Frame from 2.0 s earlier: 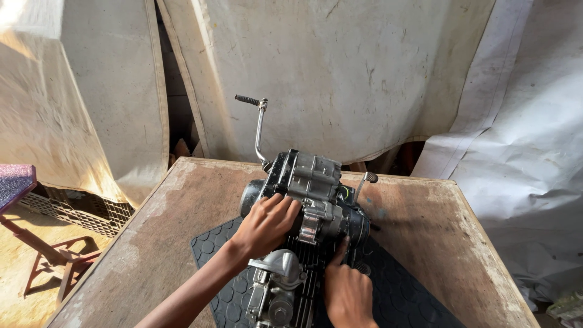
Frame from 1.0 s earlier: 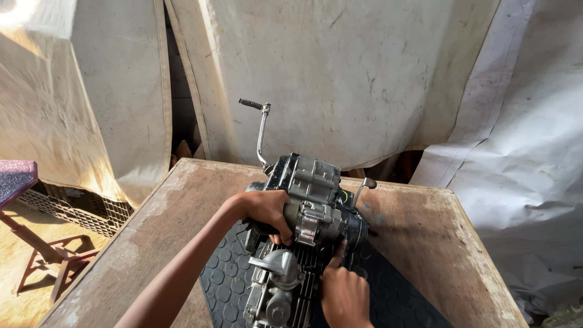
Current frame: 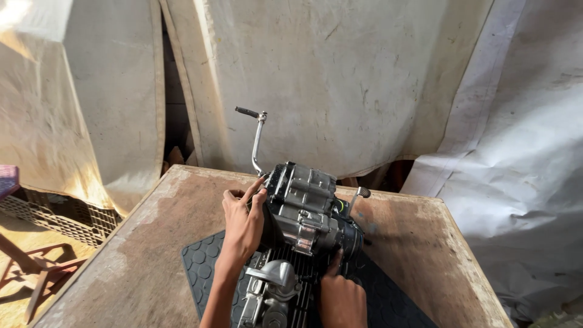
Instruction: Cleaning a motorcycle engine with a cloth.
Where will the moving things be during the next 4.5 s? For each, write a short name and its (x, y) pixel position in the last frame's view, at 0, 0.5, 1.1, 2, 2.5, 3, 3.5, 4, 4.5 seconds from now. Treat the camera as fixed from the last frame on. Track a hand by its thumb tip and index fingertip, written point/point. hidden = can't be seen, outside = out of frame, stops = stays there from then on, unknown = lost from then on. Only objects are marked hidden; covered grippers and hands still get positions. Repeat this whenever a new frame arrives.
olive-green cleaning cloth: (270, 226) (258, 239) (280, 213) (268, 214) (267, 214) (286, 222) (279, 222) stops
left hand: (261, 191)/(265, 178) (274, 204)/(281, 207) (272, 203)/(283, 207) (284, 214)/(288, 214) (279, 214)/(278, 211) (287, 213)/(288, 203) (295, 230)/(298, 221) (292, 237)/(292, 226) (292, 245)/(295, 215)
right hand: (335, 284)/(349, 251) (330, 285)/(349, 246) (333, 283)/(349, 251) (330, 285)/(346, 252) (339, 294)/(346, 258) (335, 286)/(348, 251) (334, 282)/(346, 251) (332, 283)/(351, 250) (336, 291)/(341, 282)

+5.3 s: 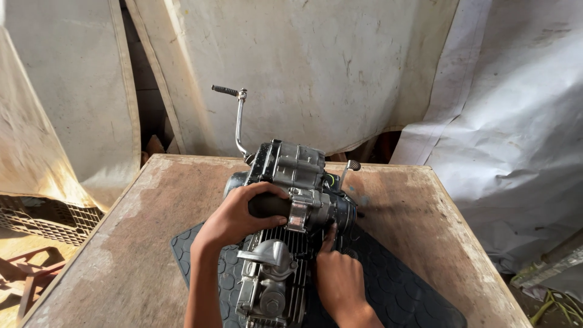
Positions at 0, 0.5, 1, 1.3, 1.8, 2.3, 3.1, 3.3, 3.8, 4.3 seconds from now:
olive-green cleaning cloth: (270, 206) (268, 209) (269, 206) (277, 207) (281, 208) (281, 214) (282, 204) (285, 205) (282, 213) (282, 213)
left hand: (281, 224)/(284, 199) (275, 233)/(285, 199) (276, 229)/(284, 195) (270, 233)/(275, 216) (270, 231)/(273, 218) (269, 215)/(275, 198) (266, 233)/(264, 228) (271, 233)/(267, 224) (275, 210)/(274, 204) (289, 218)/(276, 196)
right hand: (331, 263)/(342, 225) (331, 266)/(344, 226) (332, 264)/(343, 240) (323, 266)/(340, 226) (323, 260)/(341, 225) (323, 269)/(344, 267) (323, 268)/(339, 259) (325, 267)/(335, 235) (325, 268)/(333, 229) (326, 270)/(343, 266)

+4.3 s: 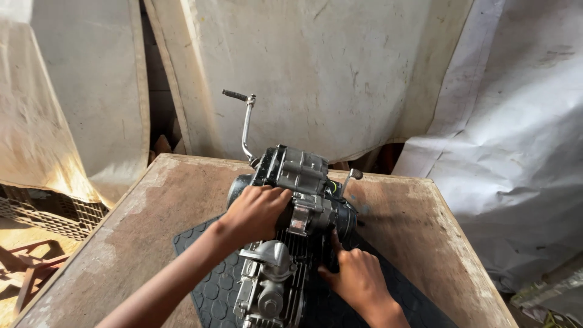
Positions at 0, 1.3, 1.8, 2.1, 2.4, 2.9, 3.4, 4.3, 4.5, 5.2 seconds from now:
olive-green cleaning cloth: (285, 215) (288, 206) (282, 201) (267, 201) (264, 196) (267, 212) (276, 200) (265, 197) (266, 198) (260, 203)
left hand: (292, 220)/(280, 198) (272, 232)/(266, 230) (283, 230)/(293, 204) (279, 235)/(279, 168) (277, 208)/(273, 176) (266, 190)/(258, 175) (265, 191)/(262, 189) (252, 199)/(252, 200) (250, 207)/(255, 200) (250, 209)/(254, 198)
right hand: (327, 273)/(344, 270) (321, 270)/(338, 230) (325, 270)/(340, 258) (325, 270)/(340, 273) (323, 271)/(337, 230) (319, 270)/(341, 275) (320, 271)/(342, 278) (326, 271)/(341, 275) (328, 272)/(340, 266) (328, 275)/(338, 227)

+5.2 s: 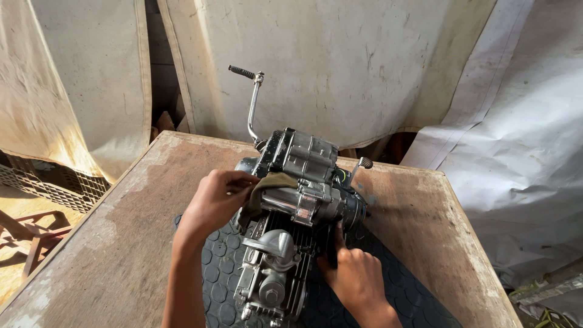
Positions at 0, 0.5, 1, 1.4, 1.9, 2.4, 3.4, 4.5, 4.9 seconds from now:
olive-green cleaning cloth: (265, 189) (267, 199) (268, 193) (271, 188) (267, 191) (270, 186) (264, 191) (273, 177) (268, 176)
left hand: (254, 193)/(258, 183) (256, 196)/(260, 186) (259, 192)/(261, 186) (259, 196)/(262, 190) (256, 201)/(262, 186) (263, 189)/(265, 193) (261, 185)/(263, 183) (282, 181)/(270, 204) (269, 182)/(263, 199)
right hand: (332, 265)/(345, 217) (324, 261)/(345, 216) (326, 262)/(346, 219) (328, 261)/(346, 218) (326, 261)/(345, 249) (327, 262)/(348, 221) stops

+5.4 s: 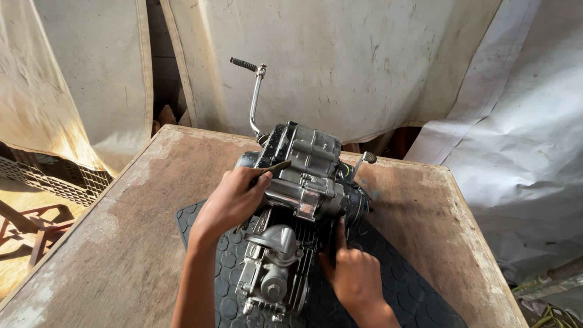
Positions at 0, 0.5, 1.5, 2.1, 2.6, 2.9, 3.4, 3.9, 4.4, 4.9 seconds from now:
olive-green cleaning cloth: (267, 171) (269, 174) (241, 169) (272, 170) (285, 180) (287, 186) (288, 188) (288, 189) (310, 201) (315, 191)
left hand: (269, 178)/(265, 200) (270, 183)/(267, 195) (241, 172)/(242, 192) (265, 176)/(260, 200) (282, 168)/(294, 176) (289, 177)/(293, 185) (290, 178)/(288, 193) (289, 175)/(289, 184) (314, 191)/(322, 177) (276, 158)/(279, 132)
right hand: (326, 258)/(349, 217) (329, 258)/(349, 218) (327, 260)/(348, 219) (329, 259)/(350, 218) (322, 258)/(347, 221) (327, 259)/(348, 220) (326, 260)/(348, 221) (325, 259)/(347, 221) (322, 258)/(345, 221) (278, 234)/(278, 189)

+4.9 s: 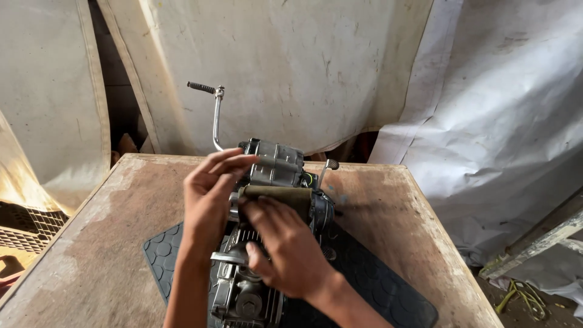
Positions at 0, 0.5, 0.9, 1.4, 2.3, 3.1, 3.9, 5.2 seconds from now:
olive-green cleaning cloth: (281, 200) (313, 198) (298, 191) (301, 194) (306, 194) (304, 194) (308, 200) (307, 198)
left hand: (241, 173)/(242, 148) (242, 191)/(260, 186) (235, 191)/(250, 192) (236, 190)/(250, 193) stops
right hand: (249, 246)/(245, 202) (252, 194)/(260, 190) (270, 204)/(277, 185) (279, 212)/(285, 190) (281, 241)/(307, 210) (312, 210)/(303, 188) (309, 212)/(308, 196) (304, 210)/(302, 189)

